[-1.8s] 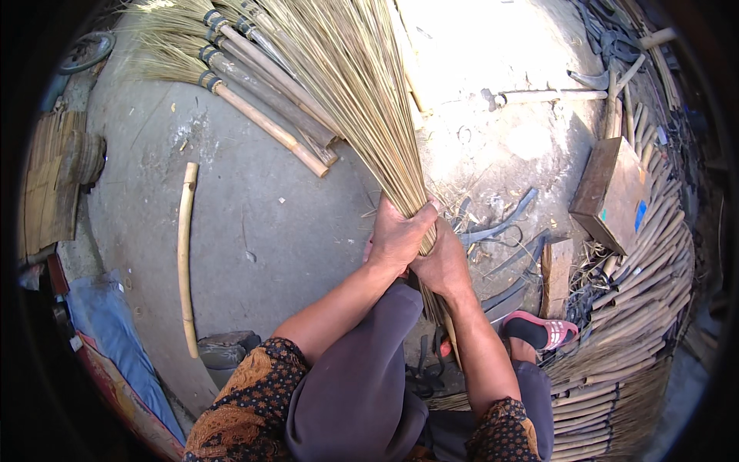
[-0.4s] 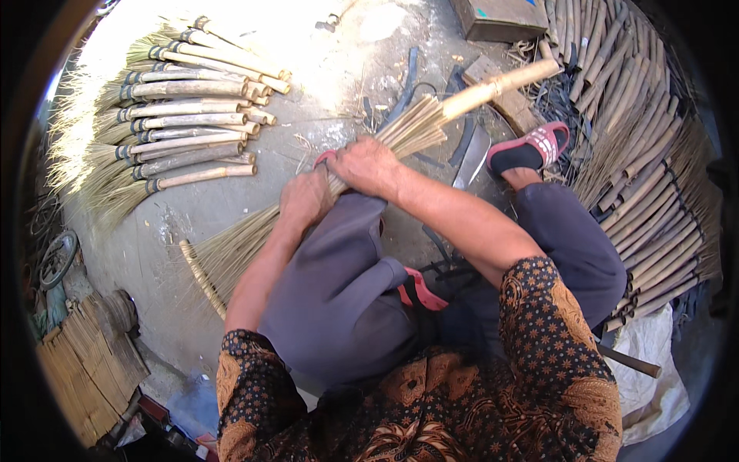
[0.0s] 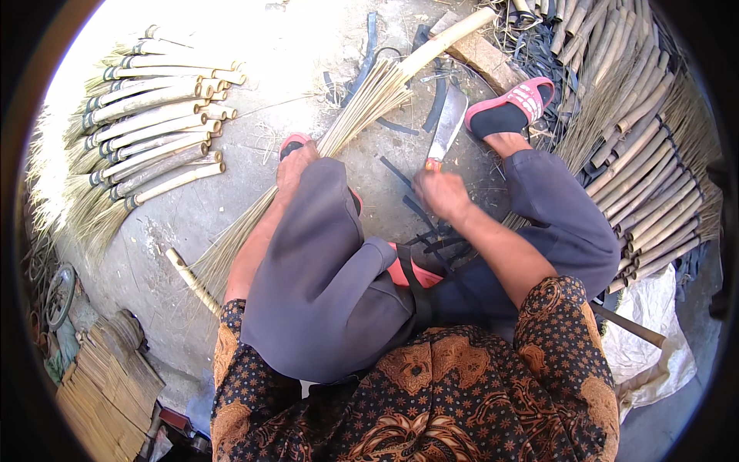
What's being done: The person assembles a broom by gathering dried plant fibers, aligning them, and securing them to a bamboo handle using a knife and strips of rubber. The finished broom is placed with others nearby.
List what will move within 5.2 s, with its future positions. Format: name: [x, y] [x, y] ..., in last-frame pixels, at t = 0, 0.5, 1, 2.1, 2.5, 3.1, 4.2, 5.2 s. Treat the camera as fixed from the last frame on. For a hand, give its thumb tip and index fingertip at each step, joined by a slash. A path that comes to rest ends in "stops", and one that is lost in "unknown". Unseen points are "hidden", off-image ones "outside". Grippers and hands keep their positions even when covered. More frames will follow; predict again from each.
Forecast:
straw broom with bamboo handle: [329, 147] [327, 151] [335, 151] [346, 146] [354, 153] [369, 158] [366, 148] [352, 152]
black rubber strip: hidden [391, 194] [330, 147] [320, 131] [342, 154] [386, 153] [369, 147] [358, 148]
left hand: [319, 163]/[306, 159] [324, 165]/[312, 161] [324, 154]/[311, 134] [346, 166]/[337, 157] [355, 155]/[352, 151] [381, 161]/[374, 166] [373, 159]/[350, 150] [370, 157]/[348, 145]
right hand: [416, 186]/[424, 183] [400, 206]/[401, 204] [332, 140]/[342, 154] [345, 136]/[358, 137] [365, 138]/[363, 151] [381, 153]/[382, 153] [382, 164]/[387, 165] [368, 166]/[368, 161]

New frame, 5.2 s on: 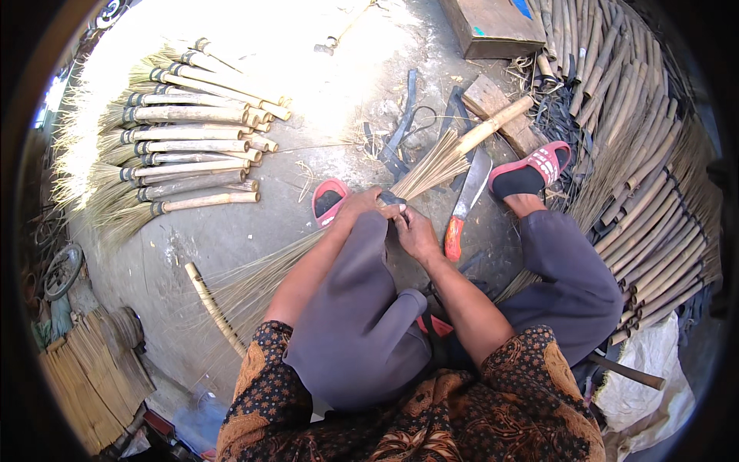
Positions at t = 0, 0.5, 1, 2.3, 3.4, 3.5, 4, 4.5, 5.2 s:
large knife with orange handle: [465, 202] [465, 202] [465, 202] [470, 178] [479, 188] [467, 210] [493, 177] [453, 210] [486, 183]
left hand: [401, 210]/[380, 196] [404, 208]/[391, 183] [397, 212]/[387, 187] [390, 198]/[387, 193] [407, 213]/[399, 206] [406, 214]/[398, 206] [402, 211]/[394, 199] [407, 207]/[395, 197] [407, 207]/[401, 198]
right hand: [397, 217]/[397, 213] [414, 219]/[424, 222] [443, 212]/[445, 215] [480, 191]/[485, 191] [476, 205]/[482, 208] [467, 219]/[472, 220] [483, 192]/[486, 196] [463, 221]/[470, 221] [485, 202]/[492, 204]

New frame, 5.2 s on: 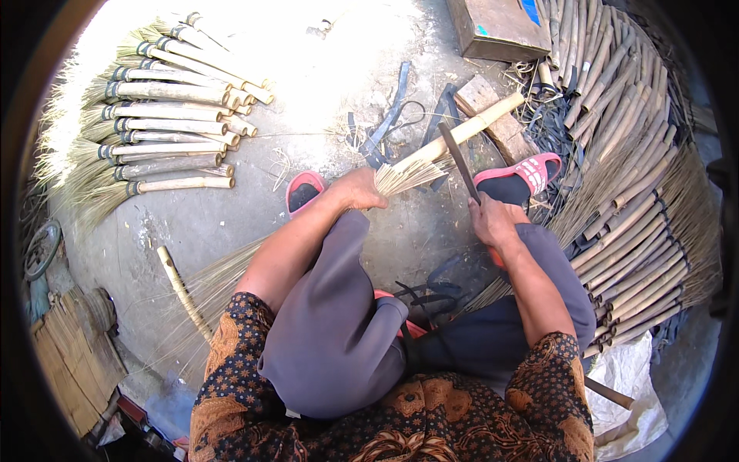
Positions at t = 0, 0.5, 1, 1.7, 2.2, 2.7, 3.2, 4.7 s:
large knife with orange handle: [470, 188] [432, 214] [453, 197] [434, 215] [465, 194] [443, 215] [468, 192] [424, 214]
left hand: [384, 205]/[380, 194] [380, 201]/[366, 178] [387, 209]/[384, 194] [381, 203]/[365, 177] [390, 210]/[386, 201] [384, 207]/[364, 190] [388, 210]/[385, 195] [385, 208]/[371, 194]
right hand: [467, 207]/[473, 209] [440, 228]/[447, 229] [469, 212]/[475, 212] [448, 224]/[453, 223] [465, 216]/[471, 216] [454, 225]/[459, 224] [474, 206]/[478, 207] [431, 227]/[436, 230]

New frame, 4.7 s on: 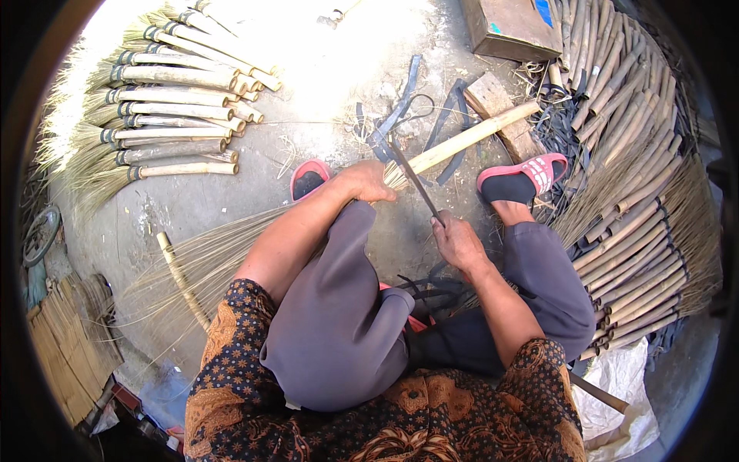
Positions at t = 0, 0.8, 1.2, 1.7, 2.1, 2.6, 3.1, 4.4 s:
straw broom with bamboo handle: [375, 181] [375, 183] [372, 180] [366, 179] [369, 180] [368, 182] [367, 182] [358, 192]
left hand: [390, 200]/[377, 185] [391, 198]/[376, 188] [386, 196]/[378, 190] [387, 194]/[367, 180] [387, 193]/[375, 175] [385, 198]/[376, 183] [382, 199]/[374, 193] [383, 202]/[377, 203]
right hand: [436, 221]/[441, 225] [429, 222]/[435, 224] [430, 220]/[437, 223] [428, 217]/[432, 217] [431, 220]/[436, 221] [429, 222]/[435, 223] [425, 220]/[432, 222] [386, 188]/[374, 166]

